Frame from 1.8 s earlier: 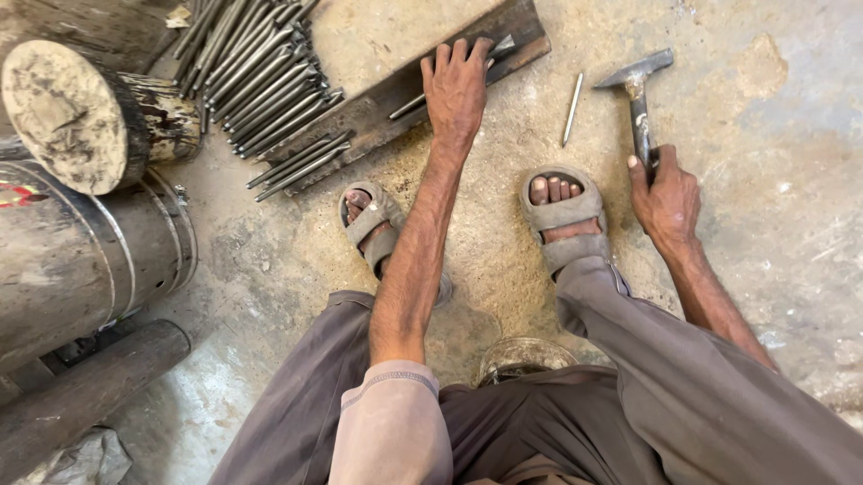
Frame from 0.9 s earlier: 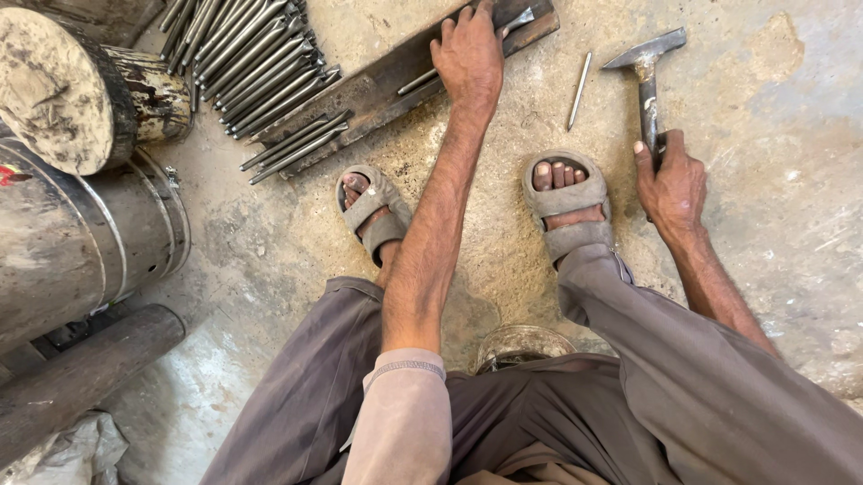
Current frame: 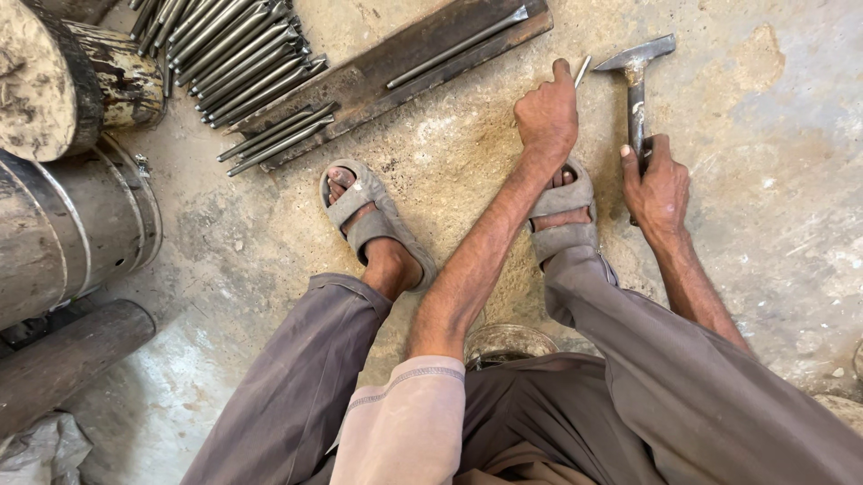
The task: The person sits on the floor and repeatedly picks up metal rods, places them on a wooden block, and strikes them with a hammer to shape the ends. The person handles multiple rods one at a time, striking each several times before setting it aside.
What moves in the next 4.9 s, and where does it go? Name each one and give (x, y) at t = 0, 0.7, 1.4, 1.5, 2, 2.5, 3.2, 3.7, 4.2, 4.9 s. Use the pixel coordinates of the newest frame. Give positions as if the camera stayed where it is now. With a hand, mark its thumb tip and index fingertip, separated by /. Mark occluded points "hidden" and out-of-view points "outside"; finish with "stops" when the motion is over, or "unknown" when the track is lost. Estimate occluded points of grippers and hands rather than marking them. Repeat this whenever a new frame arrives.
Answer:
metal hammer: (636, 108) (640, 107) (647, 107) (648, 106) (656, 107) (661, 104) (666, 101) (667, 100) (669, 98) (676, 92)
short pointed steel punch: (576, 84) (584, 159) (605, 156) (608, 138) (491, 36) hidden hidden hidden hidden hidden
left hand: (569, 91)/(556, 67) (577, 142)/(572, 129) (603, 136)/(596, 126) (597, 116)/(599, 109) (494, 52)/(505, 35) outside outside outside outside outside
right hand: (625, 150)/(645, 150) (631, 150)/(649, 153) (637, 150)/(656, 152) (639, 151)/(659, 150) (646, 152)/(665, 151) (652, 147)/(670, 148) (656, 146)/(674, 148) (656, 145)/(674, 147) (657, 143)/(675, 144) (664, 136)/(681, 138)

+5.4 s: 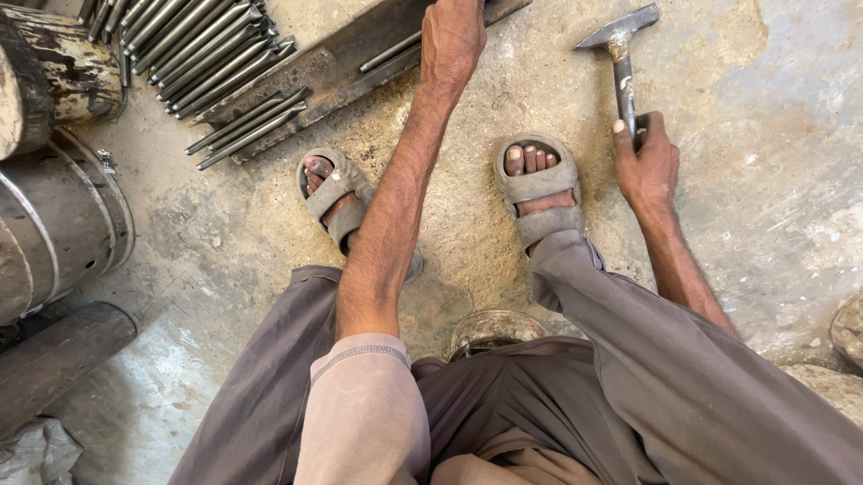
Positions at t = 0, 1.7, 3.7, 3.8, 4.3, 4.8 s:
metal hammer: (624, 88) outside outside outside (671, 38) (643, 8)
right hand: (620, 128)/(633, 133) (616, 47)/(612, 71) (675, 34)/(644, 75) (660, 40)/(640, 89) (701, 86)/(662, 144) (677, 74)/(651, 123)

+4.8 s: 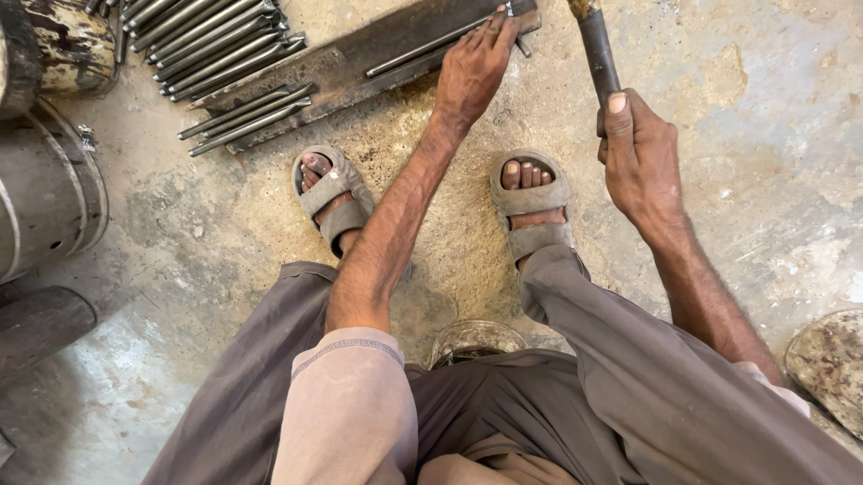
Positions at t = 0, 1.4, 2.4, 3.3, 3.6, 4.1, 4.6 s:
metal hammer: (597, 48) (607, 37) (605, 108) (534, 71) (633, 83) (601, 73) (546, 70)
short pointed steel punch: (516, 40) hidden (581, 67) stops
steel rod with flattened end: (441, 42) (441, 42) (439, 42) (470, 73) stops
right hand: (618, 100)/(602, 137) (610, 87)/(602, 92) (619, 148)/(599, 182) (560, 104)/(563, 122) (613, 117)/(586, 125) (609, 125)/(587, 137) (572, 103)/(575, 124)

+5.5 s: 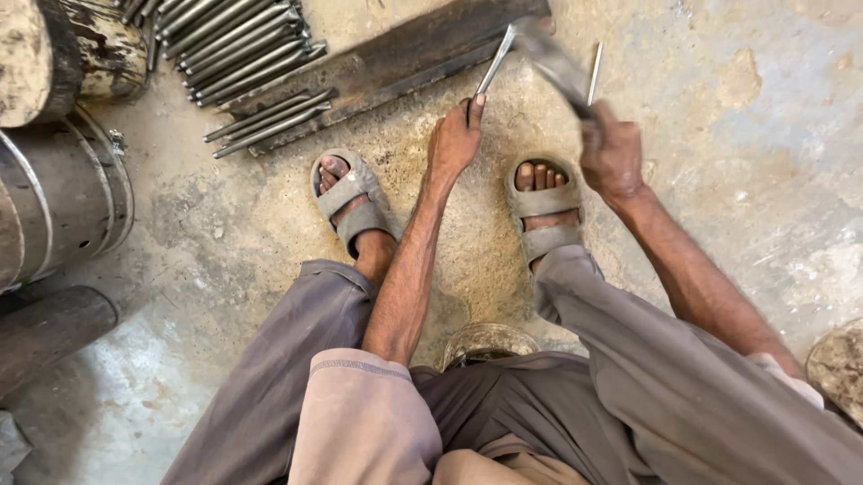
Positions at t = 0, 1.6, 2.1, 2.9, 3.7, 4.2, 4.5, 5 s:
metal hammer: (565, 81) (617, 110) (604, 107) (608, 111) (635, 92) stops
short pointed steel punch: (595, 75) (595, 75) (595, 75) (595, 75) (595, 75) (582, 75) (575, 89) (569, 78)
steel rod with flattened end: hidden hidden hidden outside (461, 44) stops
left hand: (480, 100)/(479, 113) outside (234, 35)/(229, 9) outside (461, 47)/(469, 25) (449, 48)/(470, 24) (443, 47)/(469, 20) (486, 45)/(484, 24)
right hand: (587, 106)/(584, 115) (602, 159)/(614, 165) (590, 156)/(603, 161) (593, 160)/(606, 162) (633, 136)/(647, 144) (571, 106)/(592, 98) (576, 116)/(582, 118) (565, 117)/(570, 116)

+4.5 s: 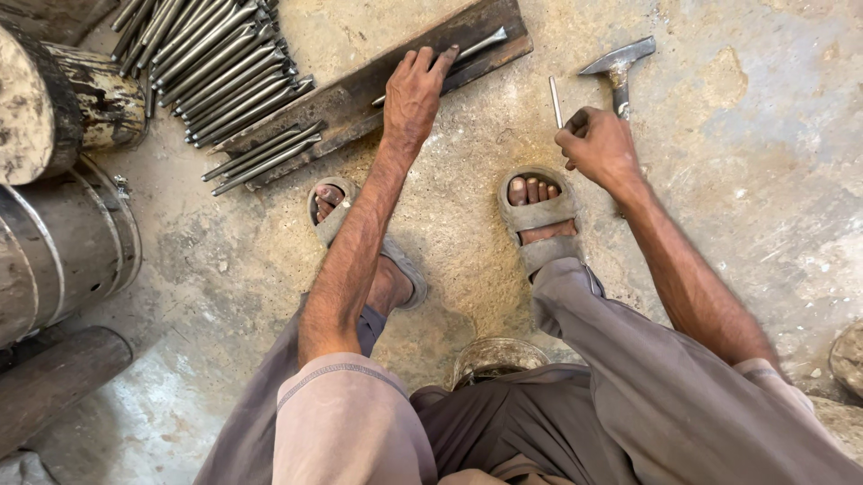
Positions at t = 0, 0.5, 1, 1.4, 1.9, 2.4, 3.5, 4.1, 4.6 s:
metal hammer: (622, 105) (622, 105) (622, 105) (622, 108) (622, 106) (622, 102) (593, 66) (579, 42) (600, 17)
short pointed steel punch: (557, 110) (546, 104) (537, 99) (482, 22) hidden hidden (500, 19) stops
left hand: (424, 76)/(447, 48) (466, 71)/(462, 51) (536, 105)/(533, 86) (486, 33)/outside (490, 32)/(479, 1) (492, 31)/outside (490, 29)/outside (490, 28)/outside (486, 17)/outside
right hand: (564, 134)/(570, 135) (551, 137)/(557, 135) (576, 136)/(585, 132) (612, 181)/(641, 166) (613, 174)/(638, 164) (622, 169)/(638, 167) (622, 122)/(616, 154) (623, 86)/(630, 119) (639, 73)/(638, 110)

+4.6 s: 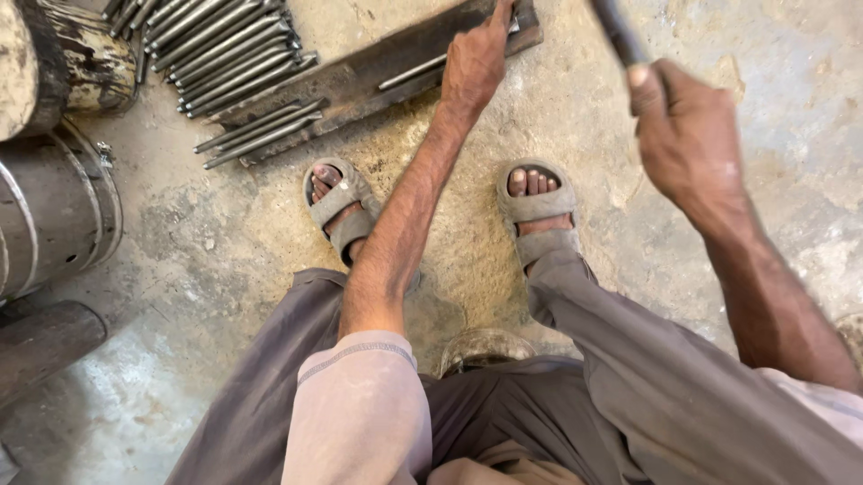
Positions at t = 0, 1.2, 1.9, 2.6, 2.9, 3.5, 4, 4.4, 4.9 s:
metal hammer: (610, 19) (612, 30) (580, 43) (663, 48) (653, 85) (636, 109) (581, 105) (549, 97) (610, 136)
short pointed steel punch: (512, 16) hidden hidden hidden hidden (566, 152) stops
steel rod with flattened end: (448, 58) (448, 58) (448, 58) (448, 58) (448, 58) (449, 59) (477, 97) (468, 109) (471, 103)
left hand: (494, 12)/outside (492, 38)/outside (496, 31)/outside (486, 4)/outside (491, 13)/outside (439, 77)/(413, 56) (458, 128)/(455, 128) (458, 135)/(453, 134) (458, 135)/(453, 135)
right hand: (644, 76)/(639, 113) (635, 79)/(628, 116) (617, 86)/(616, 121) (681, 109)/(648, 155) (666, 135)/(641, 173) (649, 153)/(627, 188) (602, 147)/(597, 178) (570, 132)/(575, 150) (596, 144)/(578, 132)

